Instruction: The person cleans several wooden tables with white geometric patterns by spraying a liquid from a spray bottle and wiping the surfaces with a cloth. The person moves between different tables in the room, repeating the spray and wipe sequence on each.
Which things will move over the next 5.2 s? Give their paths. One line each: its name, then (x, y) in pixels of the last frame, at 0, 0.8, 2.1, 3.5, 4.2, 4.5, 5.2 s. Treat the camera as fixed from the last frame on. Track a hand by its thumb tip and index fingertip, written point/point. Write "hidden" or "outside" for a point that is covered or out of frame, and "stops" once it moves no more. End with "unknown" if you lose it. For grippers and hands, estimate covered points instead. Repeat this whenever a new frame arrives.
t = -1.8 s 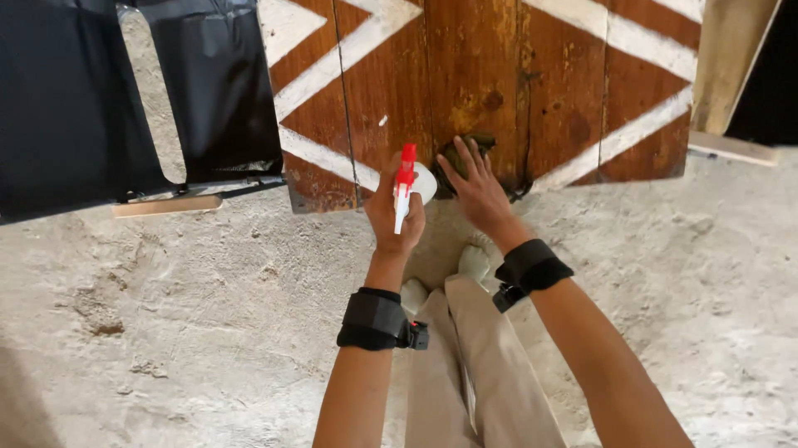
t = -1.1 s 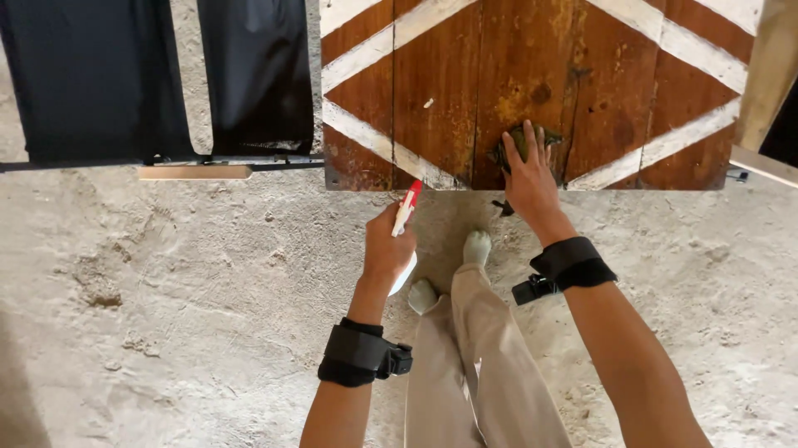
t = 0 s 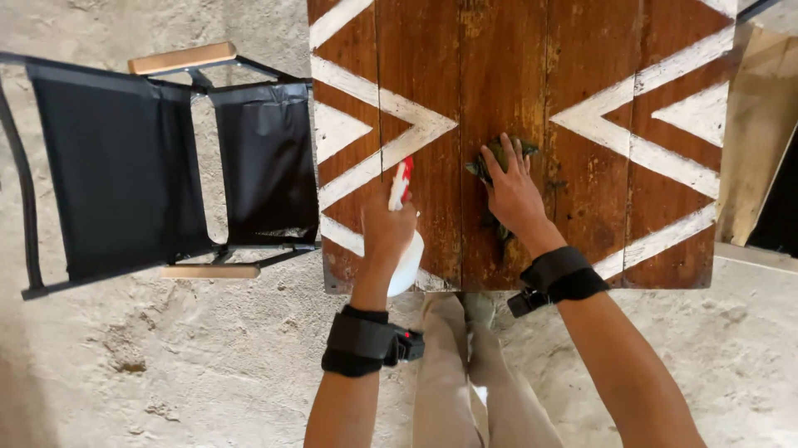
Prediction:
white spray bottle with red nozzle: (403, 221) (356, 41) outside outside outside (315, 27) (328, 94)
dark olive cloth: (501, 163) (489, 83) outside outside outside (416, 49) (466, 91)
left hand: (406, 205)/(406, 191) (359, 26)/outside outside outside (318, 12)/outside (317, 35)/outside (329, 102)/(328, 65)
right hand: (489, 182)/(483, 147) (473, 110)/(469, 69) outside (400, 25)/outside (436, 35)/outside (401, 92)/(392, 50) (452, 131)/(438, 93)

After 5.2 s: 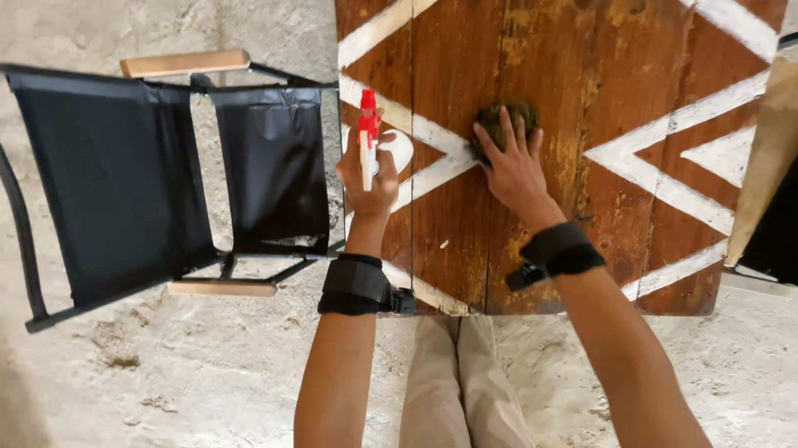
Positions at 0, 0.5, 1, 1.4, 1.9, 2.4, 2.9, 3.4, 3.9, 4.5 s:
white spray bottle with red nozzle: (377, 144) (377, 144) (389, 163) (407, 200) (412, 227) (411, 262) (341, 361) (336, 315) (330, 209) (312, 43)
dark olive cloth: (504, 128) (447, 199) (485, 156) (439, 244) (502, 230) (435, 289) (469, 255) (447, 236) (439, 185) (436, 100)
left hand: (375, 152)/(379, 116) (378, 147)/(379, 110) (386, 165)/(385, 129) (405, 205)/(401, 172) (412, 227)/(407, 197) (407, 260)/(407, 236) (347, 351)/(352, 342) (340, 298)/(340, 294) (330, 199)/(327, 188) (317, 47)/(306, 7)
right hand: (485, 166)/(475, 129) (445, 239)/(426, 201) (462, 189)/(460, 150) (436, 282)/(417, 251) (490, 263)/(478, 228) (436, 326)/(418, 296) (458, 283)/(452, 251) (435, 260)/(430, 226) (435, 218)/(420, 179) (427, 137)/(413, 94)

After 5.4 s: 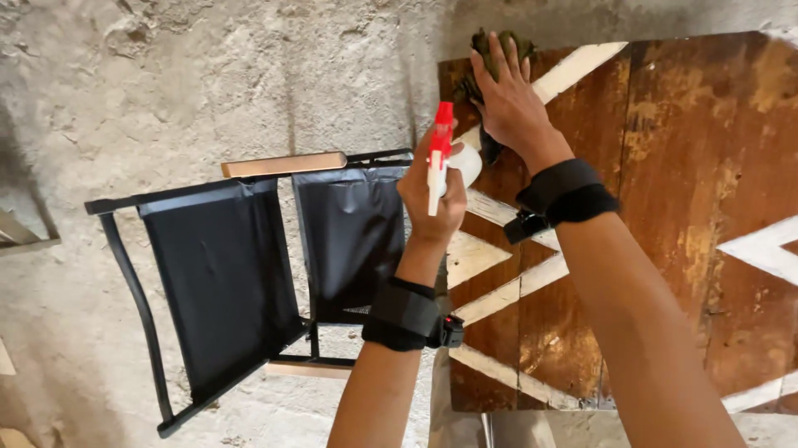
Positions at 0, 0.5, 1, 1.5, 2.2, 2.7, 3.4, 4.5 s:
white spray bottle with red nozzle: (446, 159) (443, 159) (443, 161) (445, 214) (448, 247) (422, 276) (463, 313) (477, 389)
dark olive cloth: (496, 67) (466, 85) (467, 66) (496, 133) (459, 117) (525, 142) (482, 214) (520, 246)
left hand: (444, 168)/(444, 122) (439, 165)/(437, 122) (440, 165)/(440, 124) (445, 216)/(439, 181) (446, 246)/(442, 216) (426, 277)/(426, 249) (463, 310)/(457, 275) (476, 382)/(474, 356)
right hand: (472, 101)/(473, 54) (478, 138)/(451, 114) (472, 108)/(447, 60) (503, 187)/(465, 156) (465, 168)/(435, 128) (513, 198)/(496, 156) (492, 260)/(455, 230) (541, 288)/(493, 263)

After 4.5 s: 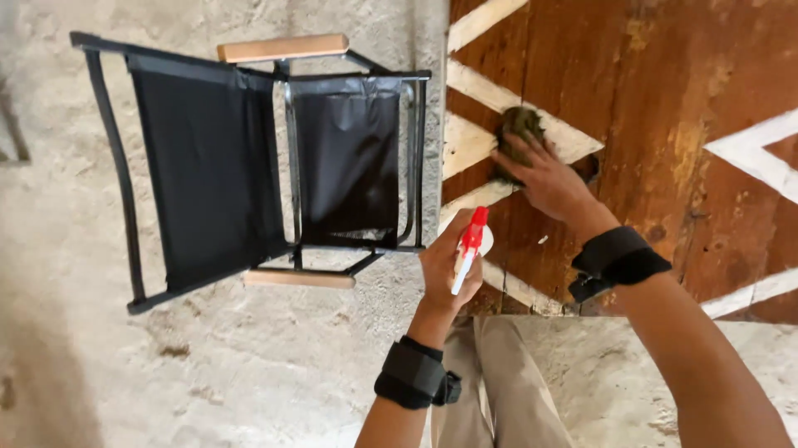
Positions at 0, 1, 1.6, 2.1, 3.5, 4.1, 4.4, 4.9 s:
white spray bottle with red nozzle: (471, 246) (458, 290) (449, 320) (425, 335) outside outside outside outside
dark olive cloth: (519, 137) (524, 164) (459, 224) (512, 224) outside outside outside outside
left hand: (470, 242)/(471, 210) (456, 282)/(456, 256) (449, 321)/(447, 291) (425, 332)/(423, 312) outside outside outside outside
right hand: (536, 183)/(491, 155) (526, 204)/(497, 170) (461, 271)/(436, 245) (499, 255)/(484, 220) outside outside outside unknown

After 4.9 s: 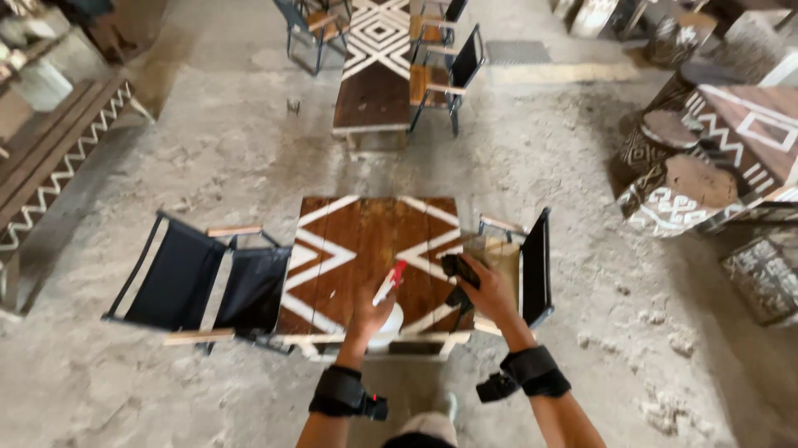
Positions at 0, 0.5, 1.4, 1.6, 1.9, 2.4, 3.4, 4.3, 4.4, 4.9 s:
white spray bottle with red nozzle: (388, 300) (492, 251) (619, 217) (621, 185) (605, 144) (594, 91) (468, 46) (376, 39) (374, 49) (381, 101)
dark olive cloth: (459, 275) (572, 232) (702, 179) (693, 159) (682, 109) (649, 59) (499, 16) (403, 9) (401, 19) (407, 87)
left hand: (393, 290)/(397, 277) (497, 246)/(500, 230) (620, 209)/(622, 195) (622, 178)/(625, 166) (609, 138)/(610, 128) (592, 88)/(596, 77) (468, 43)/(467, 33) (377, 38)/(375, 33) (375, 49)/(371, 43) (381, 102)/(382, 100)
right hand: (458, 280)/(464, 254) (568, 236)/(573, 213) (698, 180)/(700, 158) (688, 159)/(690, 138) (679, 109)/(681, 92) (646, 61)/(646, 45) (496, 20)/(493, 6) (402, 12)/(400, 3) (400, 22)/(399, 13) (406, 89)/(407, 84)

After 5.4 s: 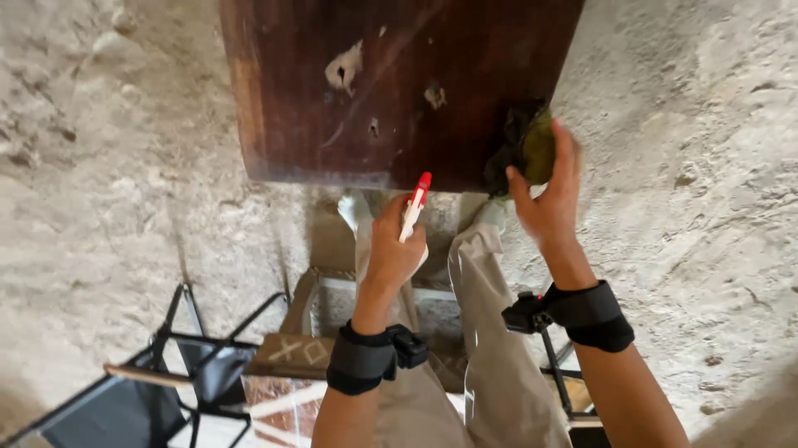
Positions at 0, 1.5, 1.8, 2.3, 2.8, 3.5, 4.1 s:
white spray bottle with red nozzle: (414, 221) (341, 215) (276, 214) (255, 226) (227, 221) (284, 227) (300, 205)
dark olive cloth: (525, 149) (517, 115) (420, 92) (309, 156) (323, 63) (394, 151) (497, 128)
left hand: (414, 223)/(412, 196) (343, 214)/(346, 191) (277, 212)/(277, 185) (257, 224)/(255, 198) (228, 220)/(226, 194) (286, 227)/(284, 197) (302, 203)/(301, 177)
right hand: (512, 170)/(557, 122) (485, 136)/(510, 106) (394, 126)/(403, 88) (323, 191)/(305, 171) (320, 111)/(305, 62) (409, 186)/(384, 166) (473, 161)/(481, 124)

